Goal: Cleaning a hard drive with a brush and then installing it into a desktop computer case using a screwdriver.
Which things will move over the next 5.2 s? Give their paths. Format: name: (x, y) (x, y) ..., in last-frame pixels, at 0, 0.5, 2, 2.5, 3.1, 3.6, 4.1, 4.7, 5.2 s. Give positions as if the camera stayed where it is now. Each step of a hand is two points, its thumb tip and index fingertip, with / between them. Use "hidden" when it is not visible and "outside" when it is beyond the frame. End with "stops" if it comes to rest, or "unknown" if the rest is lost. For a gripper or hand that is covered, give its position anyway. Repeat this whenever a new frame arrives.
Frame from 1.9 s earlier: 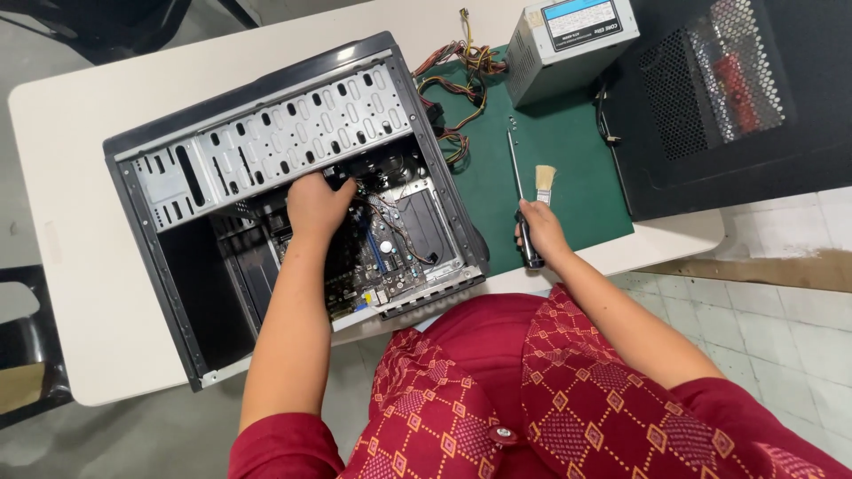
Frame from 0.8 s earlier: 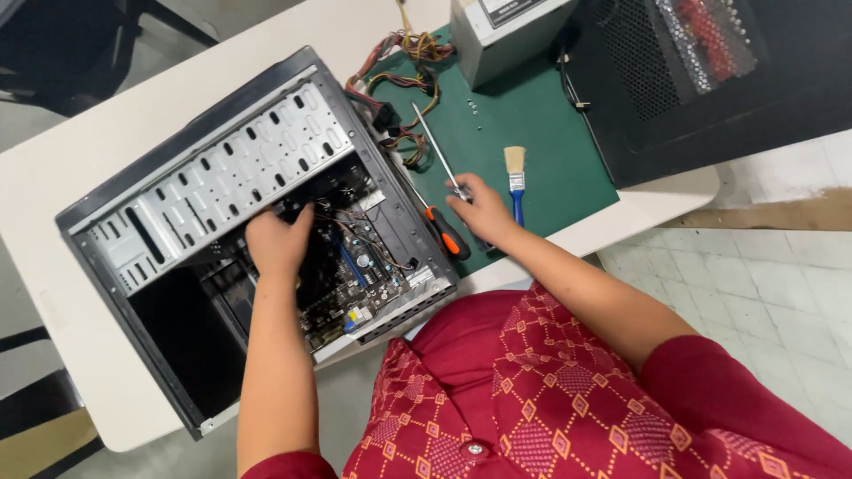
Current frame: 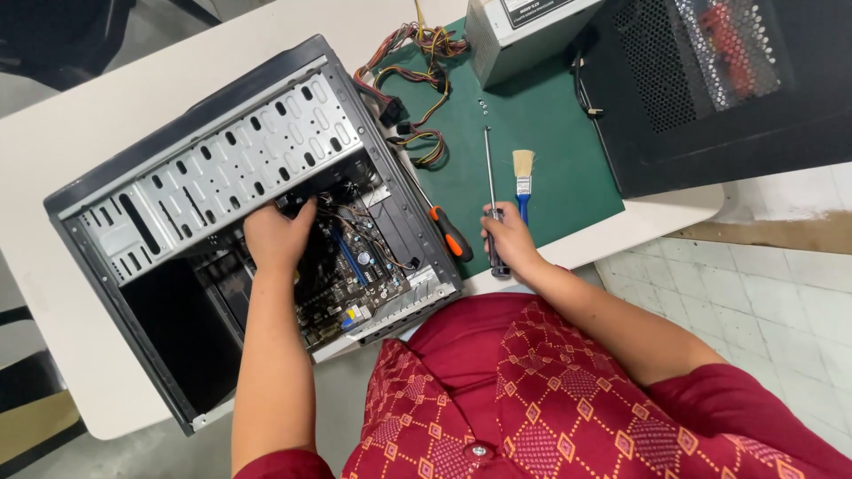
long screwdriver with black and clear handle: (493, 202) (498, 205) (506, 207) (506, 213) (460, 235) (434, 253) (416, 265) stops
small silver screw: hidden hidden hidden hidden (380, 128) (330, 165) (307, 194) stops
left hand: (318, 203)/(294, 214) (314, 207)/(293, 210) (312, 205)/(293, 218) (309, 204)/(292, 215) (309, 199)/(289, 208) (313, 203)/(294, 214) (280, 202)/(312, 204) (296, 196)/(322, 186) (299, 197)/(314, 185)
right hand: (484, 219)/(485, 210) (490, 225)/(491, 211) (501, 220)/(500, 209) (501, 231)/(499, 216) (465, 267)/(455, 240) (443, 280)/(428, 256) (429, 293)/(412, 270) stops

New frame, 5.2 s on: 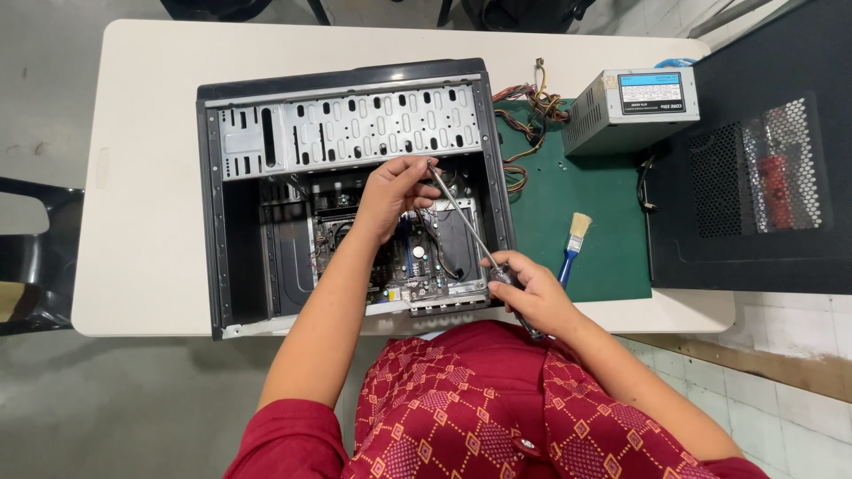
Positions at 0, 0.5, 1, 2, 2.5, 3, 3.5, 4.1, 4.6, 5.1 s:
left hand: (425, 163)/(433, 162) (428, 165)/(432, 164) (414, 161)/(423, 161) (421, 163)/(429, 166) (428, 180)/(398, 206) (421, 166)/(394, 172) (415, 170)/(394, 167) (430, 160)/(400, 175) (421, 167)/(395, 171) (420, 167)/(393, 161)

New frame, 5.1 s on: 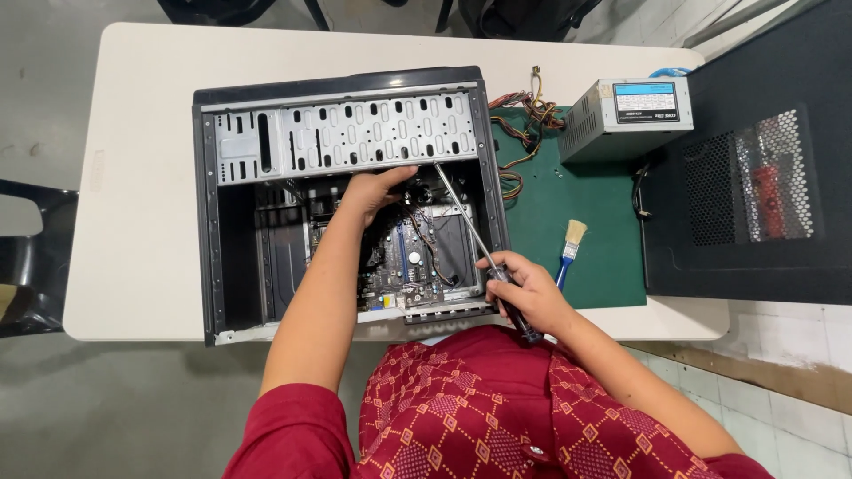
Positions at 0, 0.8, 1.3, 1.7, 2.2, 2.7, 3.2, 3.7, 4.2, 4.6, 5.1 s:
long screwdriver with black and clear handle: (490, 259) (490, 260) (489, 260) (490, 259) (490, 259) (492, 258) (514, 174) (475, 146) (468, 149) (451, 134) (398, 116)
small silver screw: (437, 164) (438, 163) (437, 164) (438, 166) (438, 164) (444, 159) (398, 131) (388, 154) (389, 159) (382, 160) (371, 162)
right hand: (492, 284)/(481, 265) (492, 284)/(481, 266) (492, 284)/(481, 265) (492, 285)/(482, 266) (492, 284)/(481, 265) (490, 299)/(492, 259) (555, 206)/(540, 160) (529, 158)/(512, 134) (524, 154)/(513, 139) (494, 134)/(475, 110) (443, 97)/(406, 74)

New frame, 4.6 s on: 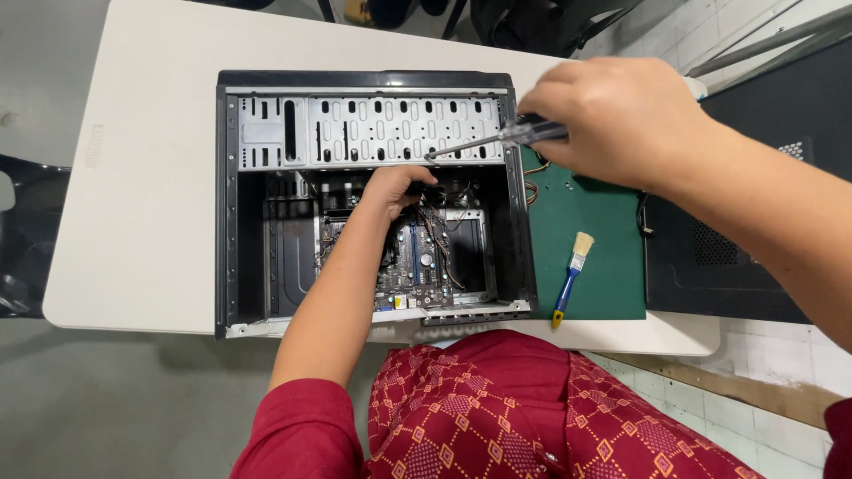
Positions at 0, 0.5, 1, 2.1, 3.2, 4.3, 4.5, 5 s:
long screwdriver with black and clear handle: (503, 136) (460, 112) (447, 92) (448, 104) (446, 110) (454, 115) (460, 114) (461, 112)
right hand: (548, 139)/(531, 113) (509, 97)/(476, 70) (470, 54)/(458, 33) (443, 57)/(463, 52) (464, 110)/(431, 65) (491, 99)/(469, 77) (466, 72)/(520, 62) (505, 103)/(482, 45)

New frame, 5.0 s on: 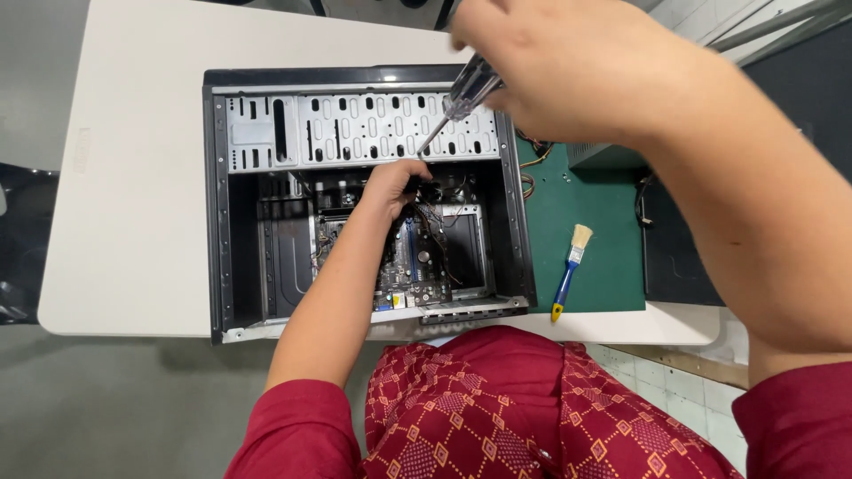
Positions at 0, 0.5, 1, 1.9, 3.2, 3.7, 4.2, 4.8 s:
long screwdriver with black and clear handle: (453, 110) (446, 114) (449, 116) (445, 115) hidden hidden (745, 170) (598, 224)
left hand: (425, 177)/(424, 170) (426, 179)/(424, 172) (427, 178)/(426, 170) (426, 179)/(425, 171) (431, 182)/(409, 169) (430, 180)/(407, 166) (426, 182)/(418, 172) (428, 181)/(405, 168)
right hand: (499, 100)/(473, 40) (483, 106)/(442, 55) (476, 107)/(463, 79) (480, 102)/(469, 61) unknown

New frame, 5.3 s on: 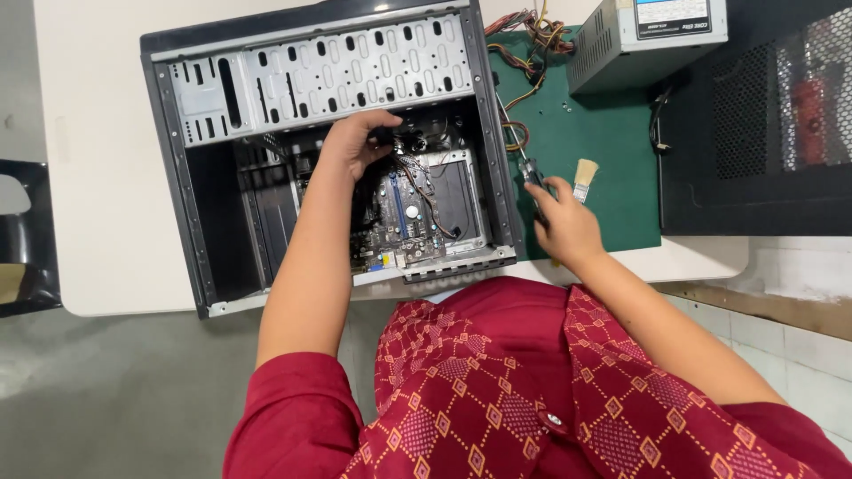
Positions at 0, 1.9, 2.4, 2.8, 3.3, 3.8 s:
long screwdriver with black and clear handle: (523, 160) (529, 166) (529, 166) (529, 166) (526, 166) (573, 107)

